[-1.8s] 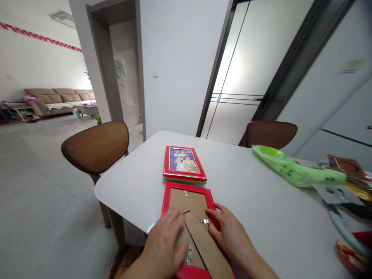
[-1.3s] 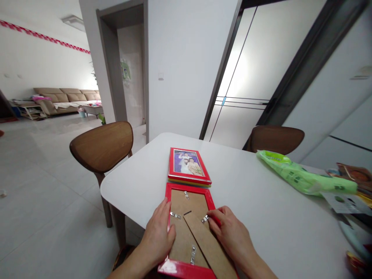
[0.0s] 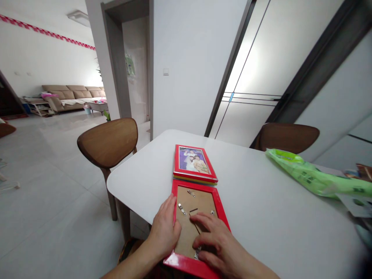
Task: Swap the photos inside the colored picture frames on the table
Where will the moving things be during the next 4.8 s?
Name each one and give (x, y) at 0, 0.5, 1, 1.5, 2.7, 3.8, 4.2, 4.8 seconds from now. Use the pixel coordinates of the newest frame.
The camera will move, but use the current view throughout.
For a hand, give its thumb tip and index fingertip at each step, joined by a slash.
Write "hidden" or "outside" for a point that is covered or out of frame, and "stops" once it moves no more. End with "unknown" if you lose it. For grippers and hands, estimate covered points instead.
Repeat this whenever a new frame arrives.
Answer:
red picture frame (couple in red dress and dark suit): (196, 225) (198, 226) (203, 225) (210, 229) (213, 229) (211, 225) stops
brown backing board with stand: (196, 223) (199, 224) (163, 215) (152, 209) (148, 208) stops
photo of couple in red dress and dark suit: hidden hidden (204, 226) (211, 228) (178, 217) (221, 229) (214, 226) (209, 223)
left hand: (174, 221)/(177, 197) (181, 218)/(179, 197) (152, 197)/(153, 202) (153, 203)/(150, 185) (159, 228)/(161, 210) (199, 260)/(196, 222) outside/(204, 244) (174, 260)/(187, 234)
right hand: (205, 253)/(196, 252) (207, 227)/(199, 213) (217, 213)/(218, 201) (232, 214)/(232, 196) (225, 209)/(225, 198) (234, 210)/(224, 198) (224, 204)/(218, 197) (202, 213)/(199, 203)

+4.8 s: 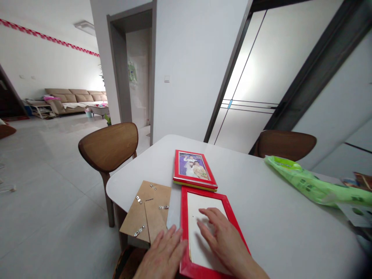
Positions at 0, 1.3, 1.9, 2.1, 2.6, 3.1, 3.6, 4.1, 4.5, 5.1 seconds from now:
brown backing board with stand: (148, 214) (214, 231) (217, 231) (217, 232) (214, 227) (211, 225) (211, 225) (209, 227) (207, 234) (212, 230)
left hand: (173, 269)/(186, 241) (212, 272)/(208, 240) outside/(206, 247) outside/(206, 247) outside/(201, 253) outside/(201, 250) outside/(199, 255) outside/(200, 260) outside/(198, 259) (219, 277)/(217, 264)
right hand: (201, 219)/(198, 209) (233, 265)/(221, 240) (230, 226)/(225, 227) (232, 228)/(227, 230) (220, 273)/(205, 258) (216, 270)/(204, 252) (196, 225)/(189, 216) (192, 223)/(188, 224) (200, 197)/(201, 202) (223, 198)/(218, 202)

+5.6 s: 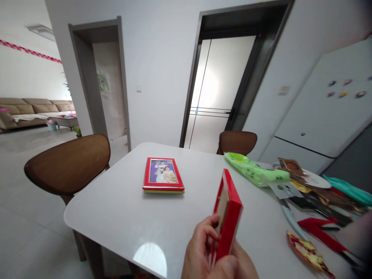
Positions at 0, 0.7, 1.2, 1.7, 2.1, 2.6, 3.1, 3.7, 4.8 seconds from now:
red picture frame (couple in red dress and dark suit): (227, 215) (230, 205) stops
red picture frame (purple wedding portrait): (163, 173) (163, 173) (161, 173) (174, 206) (162, 247) (162, 244) (159, 245) (161, 242) (161, 245)
left hand: (231, 260)/(221, 235) (208, 224)/(207, 214) (156, 189)/(159, 189) (162, 235)/(162, 220) outside outside (139, 251)/(141, 223) (140, 252)/(144, 223) (148, 249)/(148, 225)
right hand: (222, 224)/(214, 214) (242, 197)/(243, 195) (164, 192)/(162, 187) (192, 194)/(191, 184) (181, 230)/(181, 208) (184, 227)/(177, 221) (152, 232)/(150, 231) (161, 209)/(159, 207) (174, 244)/(166, 228)

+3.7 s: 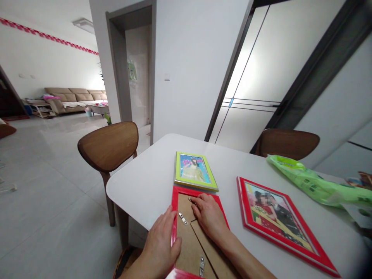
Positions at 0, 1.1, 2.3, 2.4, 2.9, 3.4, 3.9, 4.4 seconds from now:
red picture frame (purple wedding portrait): (199, 236) (203, 240) (217, 236) (216, 236) (211, 234) (212, 237) stops
brown backing board with stand: (198, 236) (204, 238) (142, 215) stops
purple wedding photo: hidden hidden (215, 230) (215, 231) (172, 224) (174, 224) (168, 211) (216, 233)
left hand: (175, 238)/(177, 212) (185, 238)/(183, 215) (221, 261)/(227, 234) (235, 271)/(244, 245) (148, 235)/(152, 213) (161, 245)/(164, 221) (171, 232)/(183, 208) (191, 247)/(180, 211)
right hand: (195, 202)/(191, 199) (212, 241)/(203, 223) (234, 221)/(239, 205) (232, 220)/(237, 202) (232, 224)/(233, 211) (204, 215)/(204, 202) (188, 205)/(182, 197) (226, 209)/(217, 199)

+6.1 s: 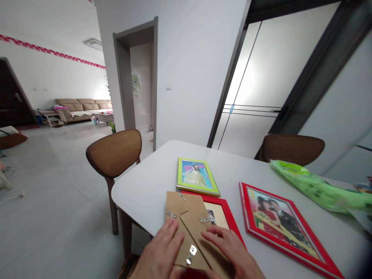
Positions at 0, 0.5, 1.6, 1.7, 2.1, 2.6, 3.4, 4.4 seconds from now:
red picture frame (purple wedding portrait): (214, 236) (209, 235) (208, 235) (208, 236) (207, 233) (205, 235) (205, 237) (274, 219)
brown backing board with stand: (193, 232) (210, 233) (210, 231) (210, 232) (209, 227) (206, 229) (204, 234) hidden
left hand: (177, 261)/(184, 233) outside/(208, 246) outside/(198, 264) outside/(198, 264) outside/(195, 262) outside/(196, 261) outside/(193, 266) (307, 273)/(261, 216)

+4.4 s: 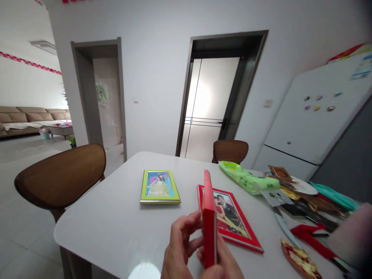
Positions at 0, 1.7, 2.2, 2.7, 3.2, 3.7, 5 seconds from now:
red picture frame (purple wedding portrait): (209, 219) (219, 215) stops
lime green picture frame: (159, 186) (163, 209) (168, 253) (160, 253) stops
left hand: (216, 262)/(193, 219) (149, 241)/(151, 220) unknown
right hand: (212, 233)/(206, 218) (172, 213)/(170, 202) (185, 254)/(180, 240) (185, 251)/(183, 237) (176, 235)/(173, 232) (144, 242)/(143, 246) (166, 259)/(166, 241)

